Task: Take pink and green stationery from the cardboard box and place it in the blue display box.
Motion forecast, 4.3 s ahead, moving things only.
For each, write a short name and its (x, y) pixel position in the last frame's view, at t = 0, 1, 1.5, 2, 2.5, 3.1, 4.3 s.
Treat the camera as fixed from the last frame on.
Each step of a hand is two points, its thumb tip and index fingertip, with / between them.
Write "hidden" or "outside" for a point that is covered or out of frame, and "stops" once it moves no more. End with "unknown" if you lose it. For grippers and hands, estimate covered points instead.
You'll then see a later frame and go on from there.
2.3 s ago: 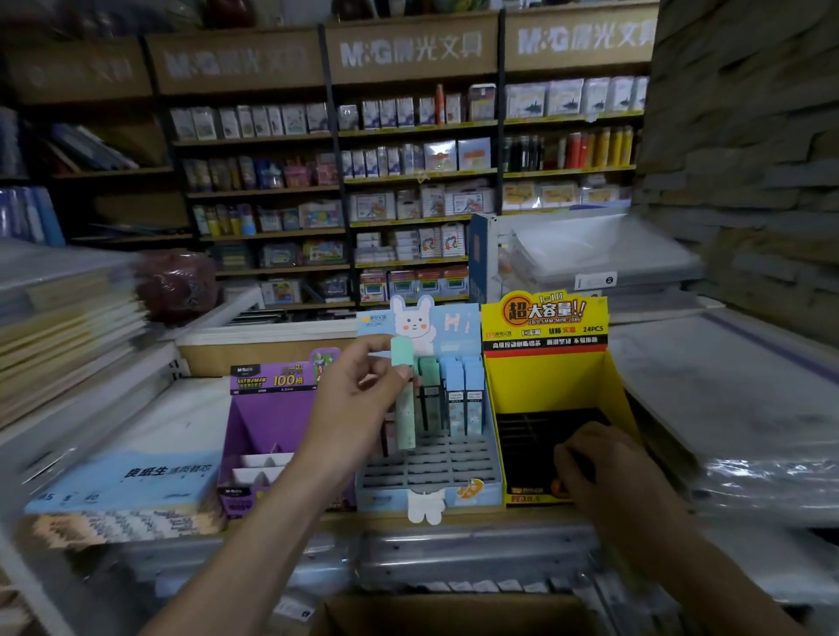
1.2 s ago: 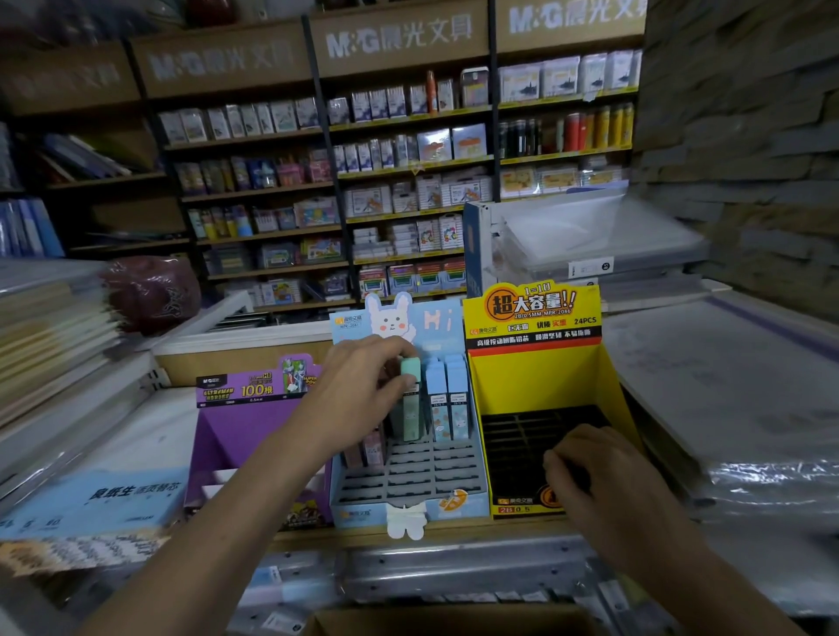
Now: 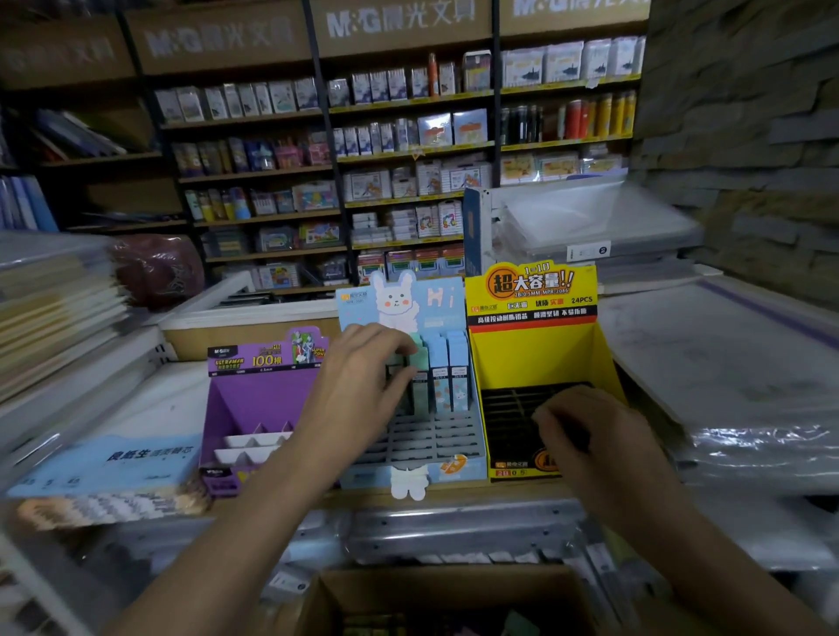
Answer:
pink pencil lead case: hidden hidden hidden hidden outside outside (382, 624)
green pencil lead case: hidden hidden hidden hidden hidden outside (359, 635)
left hand: (413, 371)/(412, 355) outside outside outside outside outside outside/(387, 623)
right hand: (541, 420)/(541, 438) outside outside outside outside outside outside

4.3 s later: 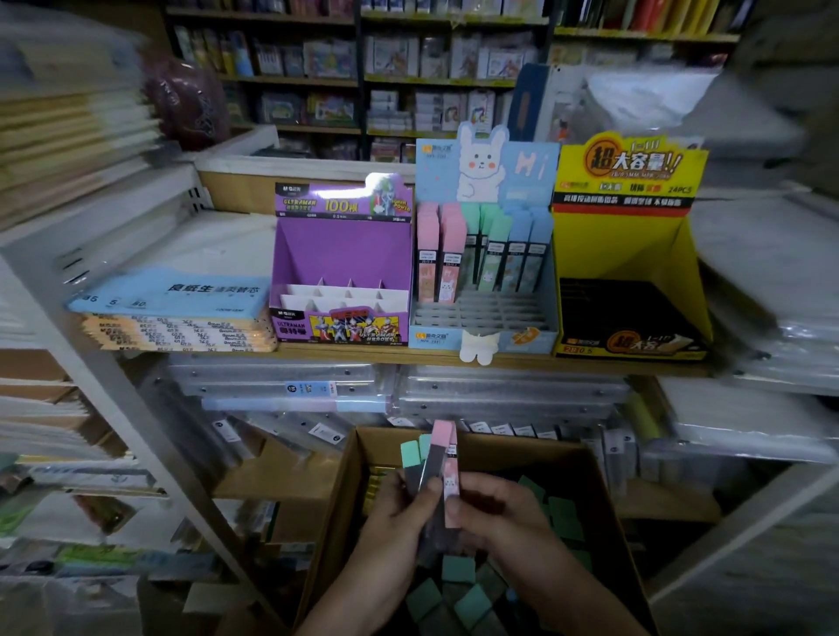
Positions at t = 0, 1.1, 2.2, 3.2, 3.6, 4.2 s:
pink pencil lead case: (451, 483) (466, 419) (453, 259) (445, 252) (454, 241) (454, 241)
pink pencil lead case: (434, 466) (444, 400) (384, 350) (389, 341) (415, 338) (439, 317)
green pencil lead case: (425, 450) (428, 389) (363, 353) (370, 345) (390, 345) (407, 332)
green pencil lead case: (413, 472) (410, 411) (342, 363) (349, 356) (368, 352) (392, 342)
left hand: (437, 481)/(436, 466) (456, 423)/(464, 409) (392, 368)/(397, 351) (403, 359)/(401, 347) (429, 358)/(423, 350) (430, 327)/(440, 345)
right hand: (440, 501)/(433, 477) (456, 434)/(493, 428) (469, 227)/(477, 221) (432, 247)/(426, 225) (421, 281)/(439, 320) (431, 293)/(436, 311)

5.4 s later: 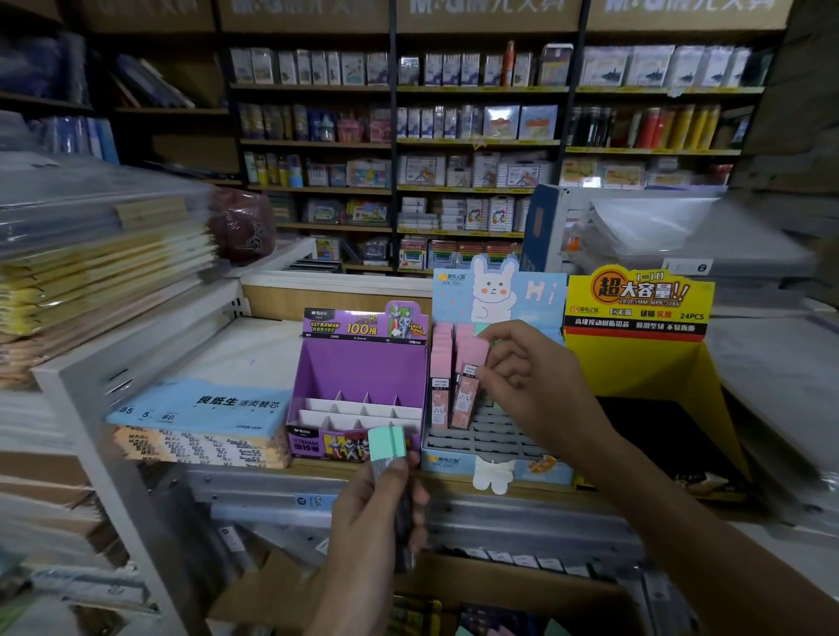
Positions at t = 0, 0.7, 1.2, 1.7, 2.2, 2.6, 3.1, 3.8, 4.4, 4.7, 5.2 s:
green pencil lead case: (399, 462) (423, 471) (476, 463) (493, 418) (509, 382) (506, 351) (495, 365) (489, 372) stops
green pencil lead case: (383, 466) (402, 469) (449, 449) (452, 434) (435, 411) (421, 388) (420, 398) (427, 391) (452, 378) (488, 366) (509, 342)
left hand: (401, 463)/(421, 458) (425, 459)/(438, 452) (474, 439)/(492, 433) (474, 431)/(495, 423) (461, 407)/(476, 398) (440, 379)/(458, 384) (426, 384)/(450, 387) (433, 378)/(458, 385) (448, 358)/(480, 378) (503, 339)/(506, 343) (523, 327)/(518, 320)
right hand: (479, 371)/(480, 343) (481, 384)/(469, 356) (484, 407)/(480, 415) (498, 381)/(506, 381) (535, 355)/(520, 334) (521, 333)/(516, 306) (499, 343)/(498, 325) (490, 351)/(488, 337) (583, 381)/(583, 375) (630, 434)/(629, 448) (630, 437)/(629, 455)

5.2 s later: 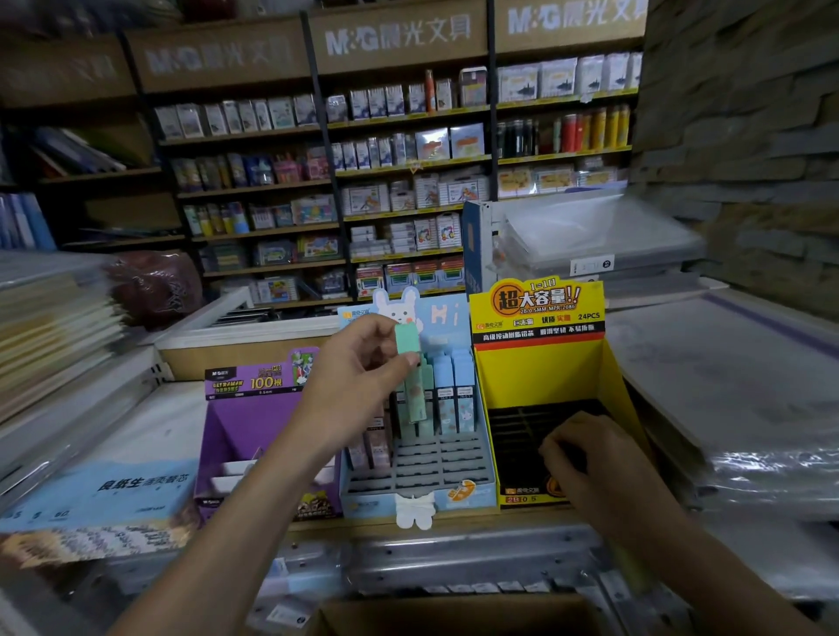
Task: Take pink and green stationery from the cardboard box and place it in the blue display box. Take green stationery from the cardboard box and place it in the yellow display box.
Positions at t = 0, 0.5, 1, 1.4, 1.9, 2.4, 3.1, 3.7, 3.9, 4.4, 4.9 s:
green pencil lead case: (412, 372) (424, 391) (422, 402) stops
left hand: (415, 358)/(407, 351) (427, 371)/(425, 358) (421, 374)/(421, 360) (427, 392)/(424, 370) (425, 393)/(412, 374) (399, 532)/(401, 523) outside outside outside outside outside
right hand: (544, 447)/(544, 465) (544, 449)/(544, 468) (545, 449)/(542, 468) (545, 449)/(544, 470) (545, 447)/(544, 471) (512, 517)/(514, 542) outside outside outside outside outside

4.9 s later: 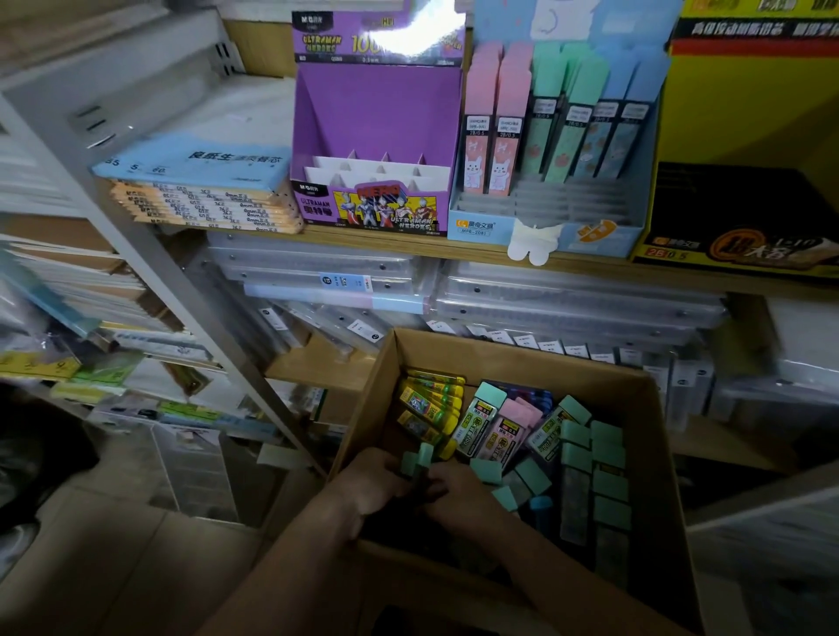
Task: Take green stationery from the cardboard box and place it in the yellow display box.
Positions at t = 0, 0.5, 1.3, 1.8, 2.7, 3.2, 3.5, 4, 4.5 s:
green pencil lead case: hidden hidden hidden (432, 495) (537, 410) (649, 314) (643, 248) (624, 89) (606, 54)
green pencil lead case: (422, 467) (420, 448) (380, 451) (381, 452) (455, 401) (517, 312) (512, 243) (483, 182) (463, 151)
green pencil lead case: (408, 472) (401, 463) (366, 451) (365, 450) (430, 393) (495, 309) (488, 258) (451, 199) (433, 179)
left hand: (415, 491)/(418, 484) (418, 454)/(428, 464) (387, 443)/(391, 444) (392, 438)/(395, 444) (475, 377)/(469, 383) (548, 281)/(550, 299) (548, 219)/(559, 233) (495, 133)/(526, 154) (478, 114)/(498, 133)
right hand: (420, 508)/(412, 498) (419, 470)/(413, 462) (406, 522)/(391, 507) (424, 528)/(412, 527) (525, 389)/(515, 385) (636, 287)/(626, 261) (648, 212)/(644, 212) (626, 74)/(648, 53) (588, 44)/(615, 3)

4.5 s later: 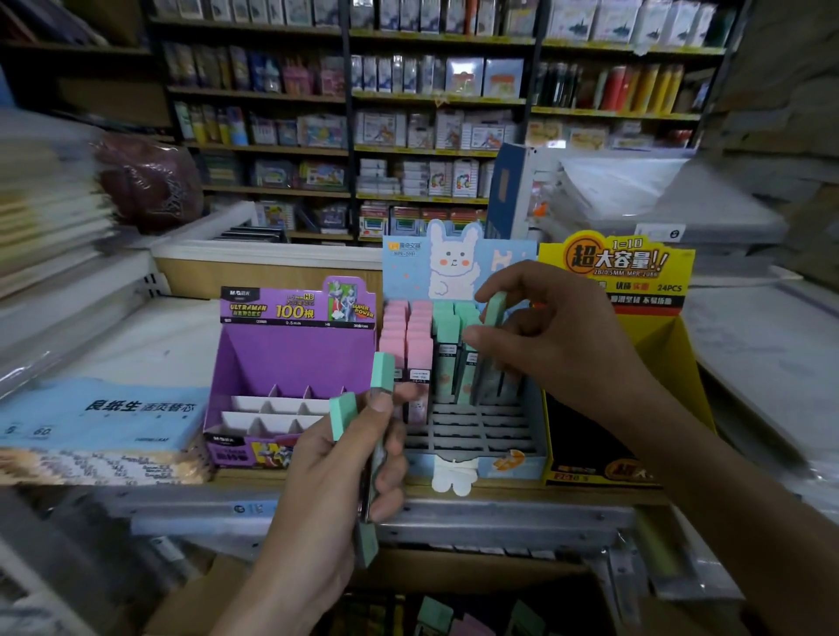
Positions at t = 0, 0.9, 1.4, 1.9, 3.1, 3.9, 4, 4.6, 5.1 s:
green pencil lead case: (486, 346) (457, 351) (460, 356) (459, 355) (505, 354) (505, 354) (505, 354) (505, 354) hidden
green pencil lead case: (379, 426) (366, 412) (377, 415) (399, 422) (487, 358) (480, 370) stops
green pencil lead case: (351, 456) (340, 445) (352, 446) (372, 455) (370, 421) (393, 438) (395, 434) (456, 428) (463, 405)
left hand: (389, 399)/(409, 403) (378, 402)/(398, 380) (388, 403)/(404, 407) (400, 396)/(425, 387) (406, 374)/(397, 423) (392, 392)/(416, 391) (394, 389)/(420, 399) (447, 392)/(466, 399) (469, 379)/(467, 379)
right hand: (472, 332)/(486, 307) (454, 329)/(450, 304) (447, 339)/(442, 315) (449, 339)/(444, 308) (492, 329)/(491, 308) (482, 346)/(482, 334) (482, 348)/(482, 335) (483, 367)/(474, 354) (521, 355)/(510, 339)

